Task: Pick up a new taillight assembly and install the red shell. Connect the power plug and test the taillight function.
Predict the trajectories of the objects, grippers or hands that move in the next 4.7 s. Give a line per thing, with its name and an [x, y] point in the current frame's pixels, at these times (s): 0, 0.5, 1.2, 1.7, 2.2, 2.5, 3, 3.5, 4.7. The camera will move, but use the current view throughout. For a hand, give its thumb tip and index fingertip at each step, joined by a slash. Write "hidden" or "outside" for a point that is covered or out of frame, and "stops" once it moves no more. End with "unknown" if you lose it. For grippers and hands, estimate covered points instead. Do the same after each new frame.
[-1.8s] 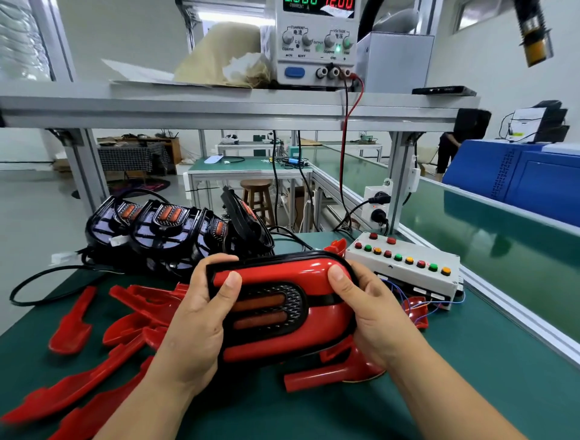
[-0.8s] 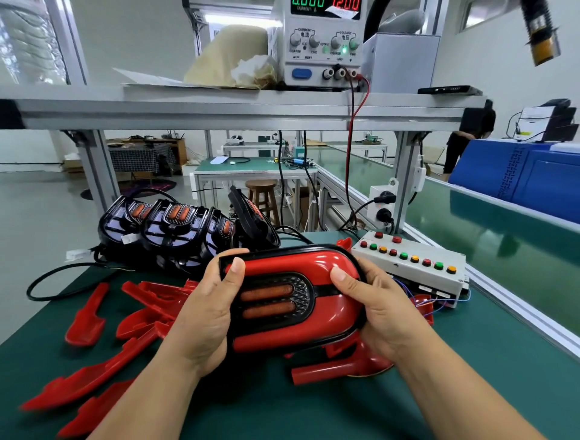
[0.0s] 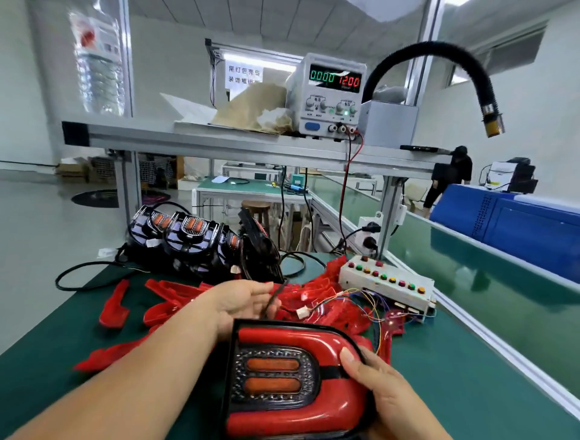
red and black taillight with cable: [299, 377] [275, 387] [271, 383] stops
white test connector with colored wires: [304, 312] [304, 312] [304, 312] [304, 312] [303, 310] [300, 288] [307, 281] [308, 286] [309, 285]
left hand: [276, 287]/[286, 303] [283, 236]/[291, 248] [203, 251]/[216, 254] [285, 301]/[278, 290] [257, 268]/[260, 272] [265, 264]/[252, 258] [294, 269]/[291, 289] [302, 271]/[293, 295] [302, 283]/[305, 276]
right hand: [335, 362]/[324, 350] [311, 356]/[310, 365] [300, 337]/[281, 312] [267, 258]/[273, 272] [301, 307]/[306, 307] [300, 287]/[306, 289] [311, 285]/[309, 284] [311, 288]/[309, 287] [315, 284]/[317, 286]

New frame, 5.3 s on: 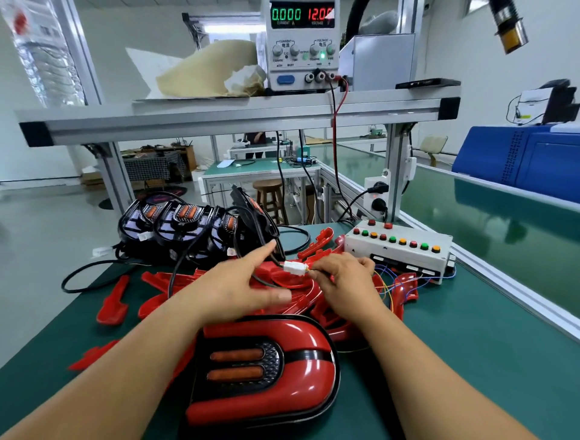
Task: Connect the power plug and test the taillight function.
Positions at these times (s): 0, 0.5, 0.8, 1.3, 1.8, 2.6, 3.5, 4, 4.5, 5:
red and black taillight with cable: [263, 370] [270, 352] [268, 332] [263, 333] [249, 323] [250, 327] [249, 326] [247, 326] [249, 326] [248, 319]
white test connector with colored wires: [301, 269] [297, 272] [296, 279] [284, 276] hidden hidden hidden hidden hidden hidden
left hand: [293, 300]/[281, 237] [252, 430]/[270, 289] [254, 393]/[272, 272] [230, 296]/[232, 274] [211, 289]/[222, 274] [227, 301]/[230, 286] [223, 299]/[231, 281] [219, 291]/[228, 277] [228, 302]/[233, 282] [210, 281]/[212, 271]
right hand: [309, 266]/[307, 271] [308, 268]/[304, 273] [303, 263]/[300, 256] [268, 304]/[277, 290] [267, 289]/[268, 278] [264, 306]/[266, 266] [269, 301]/[263, 279] [268, 296]/[265, 276] [269, 294]/[261, 280] [267, 294]/[273, 257]

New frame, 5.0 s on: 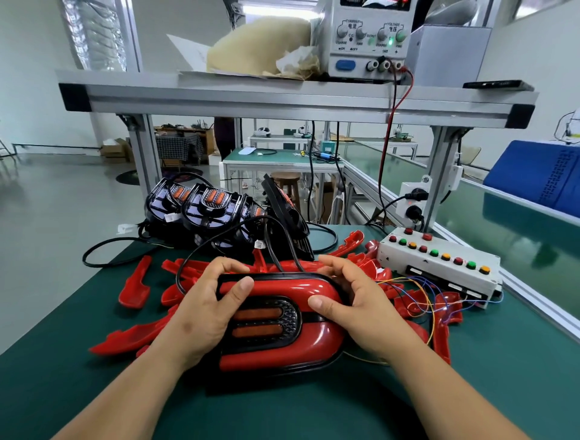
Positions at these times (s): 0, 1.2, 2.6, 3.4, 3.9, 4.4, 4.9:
red and black taillight with cable: [281, 323] [288, 314] [306, 294] [302, 283] [301, 289] [293, 295] [295, 299]
left hand: [252, 279]/[248, 267] [255, 270]/[252, 264] [304, 325]/[315, 308] [287, 313]/[241, 234] [247, 246]/[284, 265] [247, 246]/[279, 267] [242, 259]/[273, 276]
right hand: [307, 300]/[315, 260] [321, 275]/[315, 269] [341, 258]/[333, 260] [349, 248]/[342, 245] [370, 241]/[338, 253] [342, 251]/[327, 265] [402, 238]/[391, 247]

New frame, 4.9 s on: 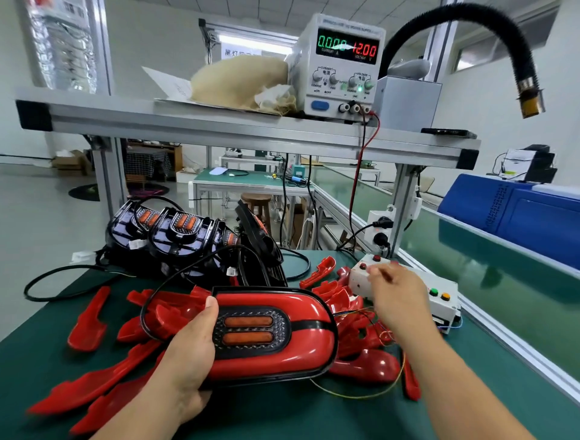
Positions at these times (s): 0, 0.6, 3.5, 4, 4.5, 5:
left hand: [215, 293]/[247, 310] [210, 289]/[230, 291] [208, 294]/[233, 298] stops
right hand: [373, 268]/[363, 277] [349, 276]/[359, 266] [367, 260]/[362, 260] [354, 272]/[358, 276] [351, 270]/[357, 274] [347, 271]/[356, 272]

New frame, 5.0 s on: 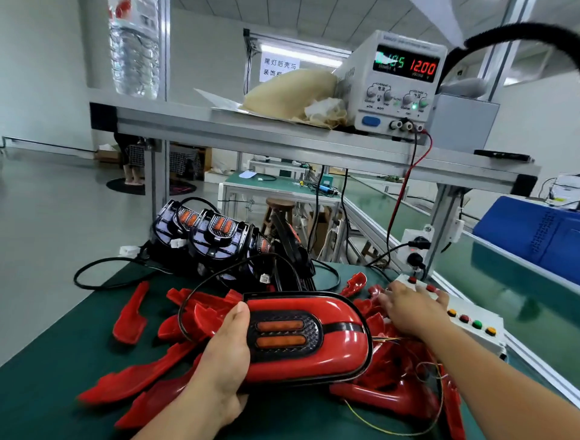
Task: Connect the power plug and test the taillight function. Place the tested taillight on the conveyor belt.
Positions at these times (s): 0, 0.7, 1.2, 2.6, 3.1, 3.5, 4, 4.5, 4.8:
red and black taillight with cable: [303, 337] [303, 338] [301, 338] [294, 371] [299, 379] stops
white test connector with colored wires: hidden hidden hidden hidden [355, 326] [370, 327] [366, 324] hidden hidden
left hand: [244, 299]/[268, 305] [244, 300]/[266, 303] [242, 303]/[273, 308] [251, 319]/[246, 312] [326, 311]/[327, 283] [373, 326]/[374, 303] [374, 325]/[349, 323] [325, 266]/[335, 242] [238, 321]/[238, 318]
right hand: [382, 291]/[390, 293] [380, 292]/[389, 293] [379, 292]/[384, 287] [357, 338]/[341, 326] [361, 324]/[359, 317] [370, 322]/[365, 320] [369, 321]/[362, 332] [371, 317]/[367, 295] [333, 297]/[326, 302]

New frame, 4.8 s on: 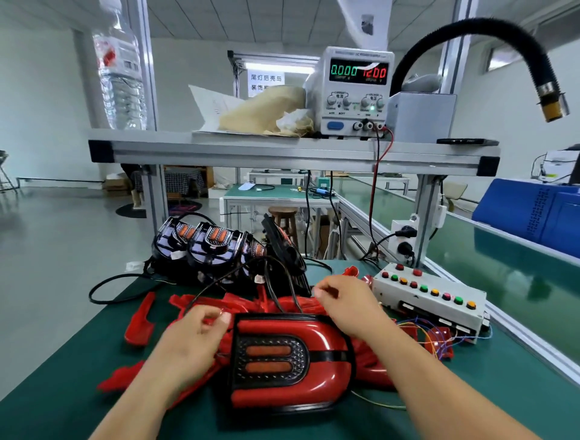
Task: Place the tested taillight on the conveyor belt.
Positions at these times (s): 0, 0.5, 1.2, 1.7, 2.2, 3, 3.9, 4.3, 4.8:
red and black taillight with cable: [289, 361] [288, 360] [299, 272] [316, 218] [423, 260] outside [578, 246] outside outside
left hand: [230, 314]/[231, 313] [262, 325]/[263, 317] [201, 158]/[227, 171] [305, 278]/[316, 263] [353, 278]/[419, 296] [563, 265]/outside [536, 258]/[540, 259] outside outside
right hand: [315, 287]/[311, 292] [297, 253]/[302, 264] [317, 238]/[301, 253] [349, 195]/[319, 211] [474, 247]/[443, 262] outside outside outside outside

